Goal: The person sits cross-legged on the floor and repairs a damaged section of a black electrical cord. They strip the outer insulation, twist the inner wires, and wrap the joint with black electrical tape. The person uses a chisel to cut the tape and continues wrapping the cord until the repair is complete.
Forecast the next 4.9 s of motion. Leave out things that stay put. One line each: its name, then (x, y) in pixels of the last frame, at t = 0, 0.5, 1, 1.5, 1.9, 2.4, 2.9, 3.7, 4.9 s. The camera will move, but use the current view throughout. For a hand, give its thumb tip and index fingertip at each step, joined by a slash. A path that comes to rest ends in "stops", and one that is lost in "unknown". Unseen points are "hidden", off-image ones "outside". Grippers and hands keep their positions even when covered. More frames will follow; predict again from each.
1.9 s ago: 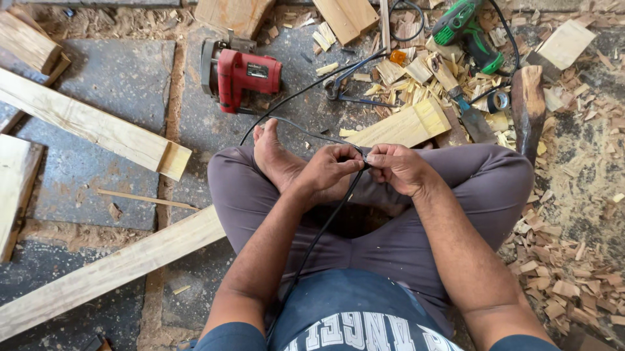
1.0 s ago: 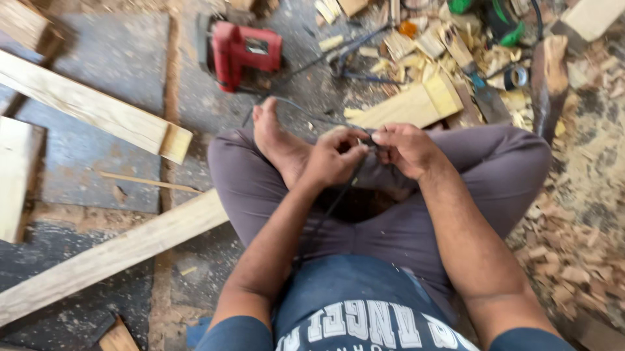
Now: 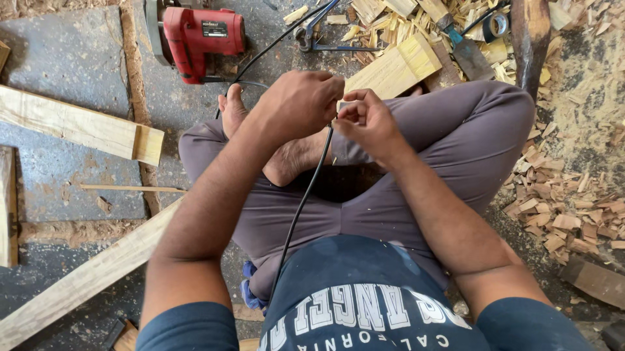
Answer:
black electrical cord: (330, 131) (338, 112) (334, 104) (343, 107) (337, 106) (339, 104) (339, 104) (345, 105) (340, 125)
strip of black electrical tape: (337, 110) (355, 94) (355, 89) (366, 101) (354, 97) (351, 107) (348, 98) (355, 107) (346, 126)
left hand: (329, 101)/(332, 96) (323, 103)/(325, 99) (347, 108)/(348, 106) (359, 115)/(359, 111) (349, 111)/(352, 107) (340, 109)/(343, 99) (344, 110)/(348, 96) (350, 119)/(346, 92) (322, 122)/(337, 120)
right hand: (339, 119)/(346, 101) (353, 99)/(360, 101) (382, 91)/(381, 83) (367, 90)/(370, 92) (360, 80)/(364, 82) (342, 96)/(341, 97) (350, 109)/(354, 101) (361, 107)/(361, 109) (354, 115)/(356, 127)

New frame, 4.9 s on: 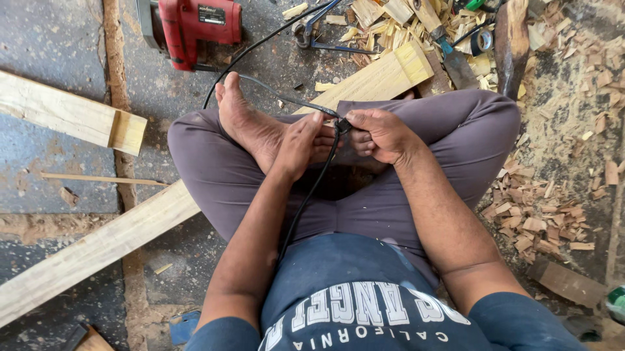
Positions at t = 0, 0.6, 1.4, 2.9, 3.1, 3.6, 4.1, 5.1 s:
black electrical cord: (338, 123) (326, 132) (320, 134) (320, 120) (320, 119) (323, 123) (326, 130) (323, 125)
strip of black electrical tape: (344, 125) (330, 133) (323, 132) (340, 118) (339, 115) (331, 128) (332, 136) (337, 129)
left hand: (320, 119)/(334, 118) (323, 137)/(323, 140) (315, 135)/(315, 138) (329, 122)/(329, 127) (328, 121)/(327, 128) (322, 123)/(328, 127) (325, 132)/(330, 127) (328, 129)/(330, 132)
right hand: (352, 114)/(353, 126) (334, 125)/(333, 138) (335, 127)/(338, 122) (352, 115)/(354, 120) (340, 124)/(349, 117) (335, 131)/(333, 131) (345, 130)/(339, 139) (334, 135)/(341, 127)

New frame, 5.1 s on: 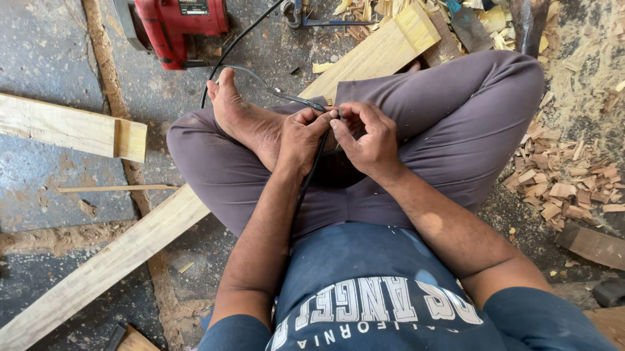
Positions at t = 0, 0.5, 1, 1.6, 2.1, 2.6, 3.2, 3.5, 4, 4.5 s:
right hand: (336, 121)/(342, 111) (341, 106)/(342, 107) (332, 116)/(332, 106) (340, 118)/(335, 131) (338, 119)/(334, 118) (340, 125)/(340, 123) (333, 128)/(335, 126) (346, 117)/(335, 119) (339, 124)/(338, 132) (327, 131)/(330, 133)

